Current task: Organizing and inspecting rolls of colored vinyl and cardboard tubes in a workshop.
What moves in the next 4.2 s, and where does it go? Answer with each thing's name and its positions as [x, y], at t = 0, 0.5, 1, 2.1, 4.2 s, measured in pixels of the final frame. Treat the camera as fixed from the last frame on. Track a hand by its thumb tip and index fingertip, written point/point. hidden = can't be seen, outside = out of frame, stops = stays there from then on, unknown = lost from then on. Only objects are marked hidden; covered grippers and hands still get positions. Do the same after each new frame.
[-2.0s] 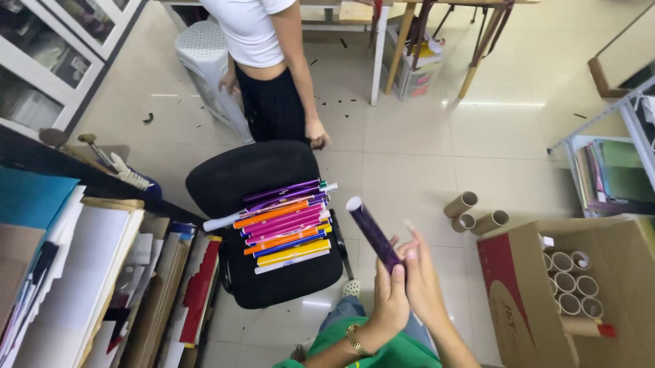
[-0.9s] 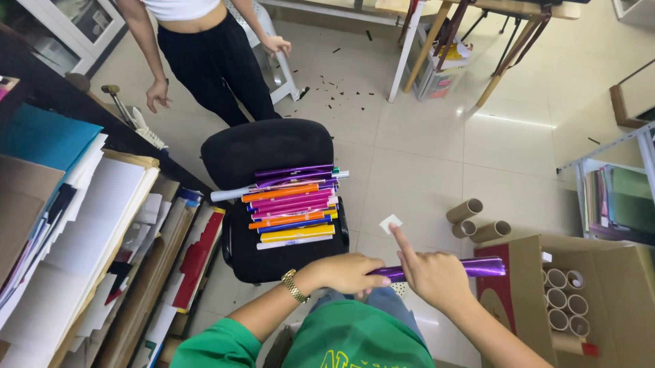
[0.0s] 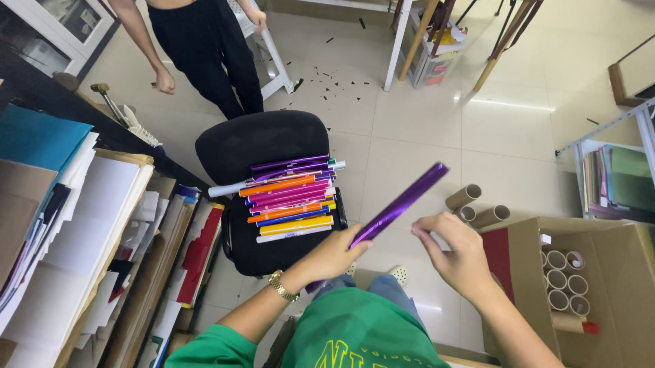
purple vinyl roll: [375, 228] [396, 205] [398, 205] [392, 206] [286, 153]
piece of masking tape: [418, 229] [398, 221] [399, 216] [398, 211] hidden
left hand: [367, 250]/[369, 242] [382, 232]/[380, 222] [384, 236]/[380, 226] [387, 234]/[394, 229] [281, 155]/[278, 145]
right hand: [413, 233]/[410, 229] [404, 221]/[424, 180] [401, 211]/[431, 171] [391, 206]/[397, 221] unknown

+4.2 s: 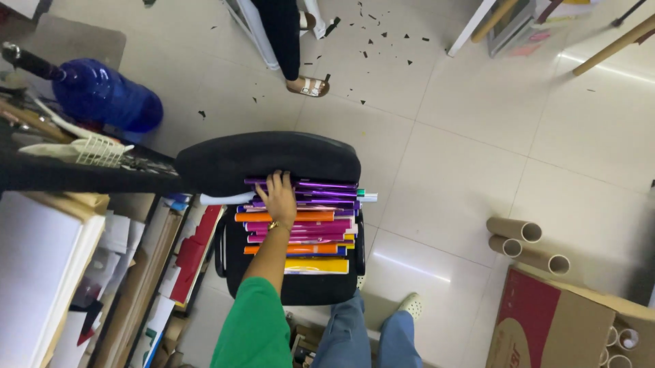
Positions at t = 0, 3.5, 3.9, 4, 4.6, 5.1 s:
left hand: [291, 188]/[288, 174] outside outside outside outside outside

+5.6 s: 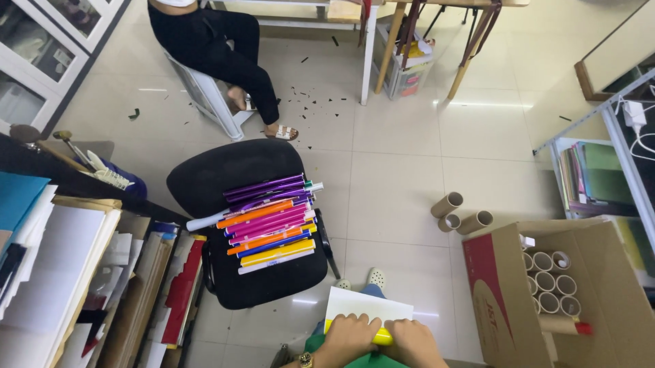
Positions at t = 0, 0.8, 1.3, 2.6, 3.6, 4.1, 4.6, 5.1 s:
yellow vinyl roll: [375, 334] [377, 337] [377, 337] [375, 331] [378, 325] stops
left hand: [378, 347]/[370, 328] [372, 333]/[371, 336] [373, 330]/[372, 333] [373, 324]/[371, 329] [375, 317]/[375, 322] [373, 315]/[373, 320] stops
right hand: [380, 348]/[392, 337] [397, 346]/[397, 339] [389, 342]/[390, 340] [381, 342]/[385, 337] [382, 330]/[389, 323] [385, 328]/[389, 322] [358, 341]/[345, 330] [366, 336]/[360, 328]

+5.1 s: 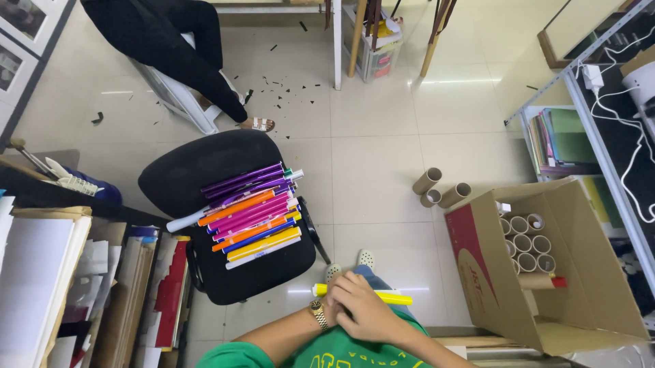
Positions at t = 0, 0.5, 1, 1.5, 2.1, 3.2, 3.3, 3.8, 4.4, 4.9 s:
yellow vinyl roll: [362, 295] [365, 294] [370, 299] [367, 297] [362, 291] [372, 272] [369, 270] [377, 263] [375, 267] [369, 281]
left hand: [355, 289]/[354, 298] [358, 300]/[356, 294] [363, 295]/[363, 297] [363, 296]/[362, 297] [357, 289]/[357, 293] [394, 237]/[378, 253] [388, 233]/[374, 249] [396, 254]/[387, 273] [399, 283]/[390, 273] [390, 279]/[377, 287]
right hand: [350, 307]/[344, 299] [370, 300]/[373, 287] [373, 301]/[377, 295] [374, 300]/[376, 293] [369, 297]/[376, 293] [354, 301]/[374, 305] [352, 296]/[364, 298] [359, 301]/[373, 301] [386, 247]/[330, 225] [418, 238]/[401, 232]

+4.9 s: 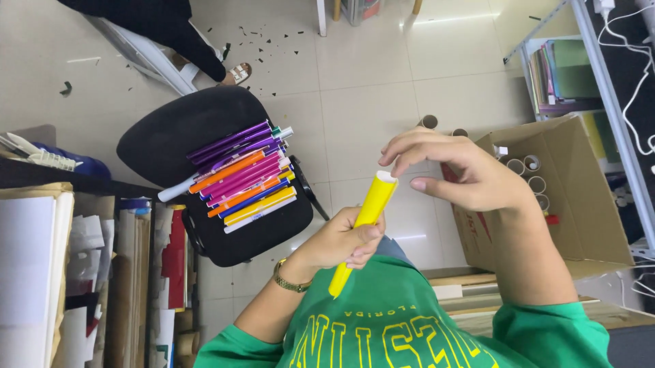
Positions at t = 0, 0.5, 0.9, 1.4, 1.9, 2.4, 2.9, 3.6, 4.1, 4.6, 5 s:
yellow vinyl roll: [361, 233] [378, 191] [395, 151] [352, 157] [359, 157] [360, 204] [368, 245] [377, 187] [435, 219] [544, 297] [550, 306]
left hand: [382, 229]/[370, 238] [302, 177]/[336, 151] [321, 171]/[305, 160] [269, 162]/[279, 182] [331, 187]/[301, 184] [360, 213]/[355, 223] [357, 243]/[350, 271] [385, 215]/[388, 188] [422, 213]/[427, 244] [542, 293]/[529, 306] [554, 301]/[543, 313]
right hand: [410, 182]/[391, 177] [433, 155]/[428, 158] [477, 130]/[460, 133] [435, 153]/[416, 145] [433, 140]/[416, 152] [420, 152]/[400, 164] [406, 198]/[408, 204] [402, 150]/[411, 160] [474, 165]/[478, 182] [630, 313]/[598, 307] outside

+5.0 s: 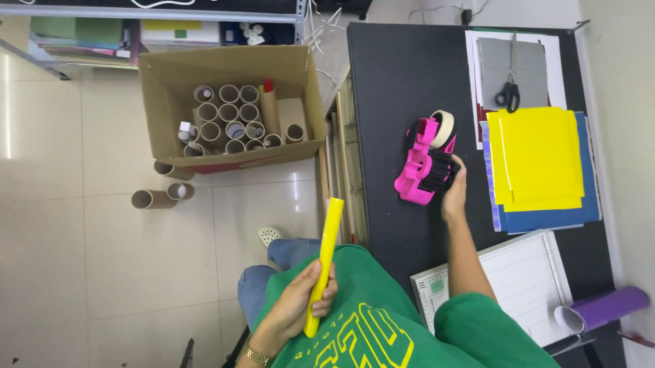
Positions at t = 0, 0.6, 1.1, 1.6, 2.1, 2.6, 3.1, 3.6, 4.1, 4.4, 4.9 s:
yellow vinyl roll: [324, 266] [277, 251] [222, 317] outside outside outside outside outside outside outside outside
piece of masking tape: hidden hidden [361, 197] outside outside outside outside outside outside outside outside
left hand: [320, 262]/[331, 276] [274, 253]/[291, 258] [221, 322]/[240, 325] outside outside outside outside outside outside outside outside
right hand: [464, 167]/[455, 153] [459, 167]/[456, 170] [373, 194]/[373, 195] outside outside outside outside outside outside outside outside

